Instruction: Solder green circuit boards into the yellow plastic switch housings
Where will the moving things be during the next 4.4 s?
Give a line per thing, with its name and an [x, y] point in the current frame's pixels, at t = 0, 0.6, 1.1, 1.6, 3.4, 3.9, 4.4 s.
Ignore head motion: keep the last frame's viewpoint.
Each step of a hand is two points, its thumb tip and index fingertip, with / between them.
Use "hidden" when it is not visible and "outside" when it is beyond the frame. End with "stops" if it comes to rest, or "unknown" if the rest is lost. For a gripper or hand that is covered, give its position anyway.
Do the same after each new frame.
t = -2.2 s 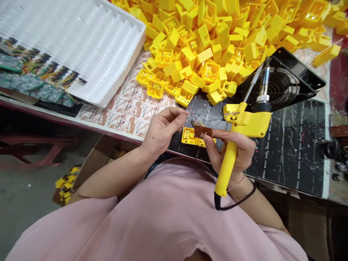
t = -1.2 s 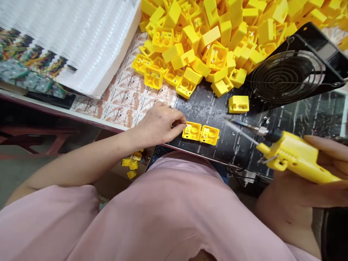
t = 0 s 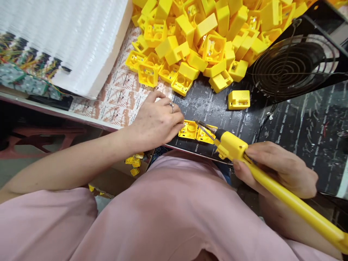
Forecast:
yellow soldering gun: [235, 148] [236, 148] [238, 156] [225, 158] [220, 151] [234, 150] [247, 117]
yellow switch housing: [188, 130] [188, 130] [188, 130] [188, 130] [188, 130] [188, 130] [196, 129]
left hand: [181, 120]/[176, 125] [178, 119]/[178, 123] [178, 125]/[176, 131] [177, 130]/[174, 135] [179, 123]/[178, 124] [179, 123]/[179, 125] [188, 133]/[198, 126]
right hand: [232, 157]/[238, 155] [232, 156]/[242, 142] [234, 166]/[252, 153] [223, 168]/[232, 172] [217, 158]/[228, 166] [229, 163]/[239, 166] [219, 141]/[223, 132]

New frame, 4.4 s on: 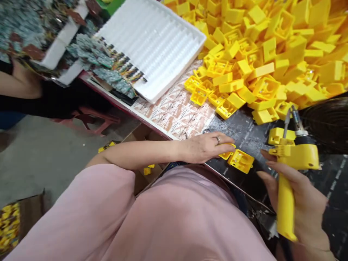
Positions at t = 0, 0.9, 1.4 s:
yellow soldering gun: [294, 157] [288, 154] [298, 151]
yellow switch housing: [227, 152] [208, 140] hidden
right hand: [253, 171]/[261, 164] [246, 167]/[260, 154] [243, 158]/[262, 158]

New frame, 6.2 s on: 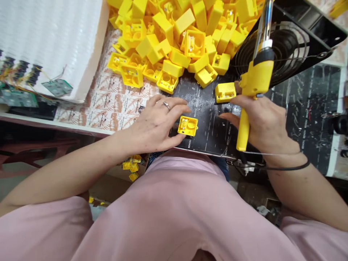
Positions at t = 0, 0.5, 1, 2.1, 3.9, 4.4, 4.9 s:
yellow soldering gun: [254, 81] [211, 103] [229, 84] [200, 106] [237, 123] [192, 143] [205, 139]
yellow switch housing: [188, 126] [173, 118] hidden hidden hidden hidden hidden
yellow switch housing: [226, 92] [201, 124] [202, 98] [174, 122] [193, 126] stops
yellow switch housing: [133, 75] [133, 75] [133, 75] [130, 73] [183, 125] stops
wired green circuit board: [57, 87] [57, 87] [57, 87] [57, 87] [145, 121] hidden hidden
left hand: [183, 132]/[188, 115] [163, 131]/[177, 114] [145, 122]/[147, 106] [141, 90]/[140, 70] [150, 120]/[153, 123] [153, 122]/[153, 126] [152, 123]/[150, 126]
right hand: [219, 112]/[222, 101] [202, 125]/[197, 115] [199, 117]/[206, 98] [183, 136]/[179, 122] [252, 126]/[256, 108] [191, 151]/[198, 155] [205, 151]/[210, 153]

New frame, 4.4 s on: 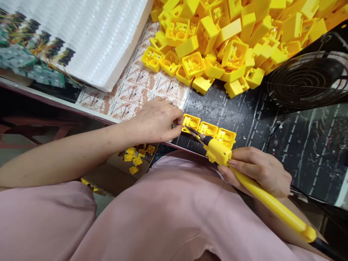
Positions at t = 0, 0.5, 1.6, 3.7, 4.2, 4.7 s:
yellow soldering gun: [221, 154] [234, 152] [236, 149] [248, 144] [241, 146] [240, 144]
right hand: [218, 161]/[229, 168] [231, 163]/[240, 167] [234, 158]/[258, 141] [245, 152]/[292, 145] [235, 152]/[272, 149] [233, 147]/[267, 145]

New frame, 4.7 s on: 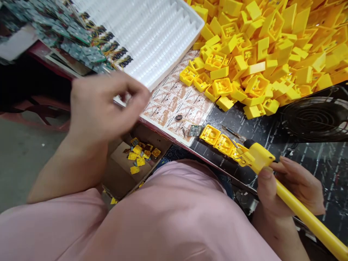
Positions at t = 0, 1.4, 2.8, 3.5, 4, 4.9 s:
yellow soldering gun: [259, 159] [275, 184] hidden [277, 176] [277, 174] [268, 173]
right hand: [250, 162]/[288, 162] [271, 190]/[291, 185] unknown

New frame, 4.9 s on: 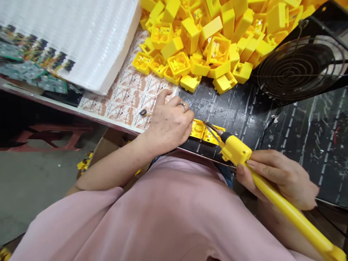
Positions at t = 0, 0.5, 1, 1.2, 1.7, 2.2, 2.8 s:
yellow soldering gun: [238, 152] [247, 139] [257, 126] [243, 124] [265, 141] [268, 170] [231, 170]
wired green circuit board: hidden hidden [31, 50] [45, 53] hidden hidden hidden
left hand: [189, 118]/[186, 124] [139, 87]/[142, 90] outside/[6, 37] outside/[36, 21] [188, 127]/[189, 132] [193, 128]/[186, 132] [191, 130]/[186, 133]

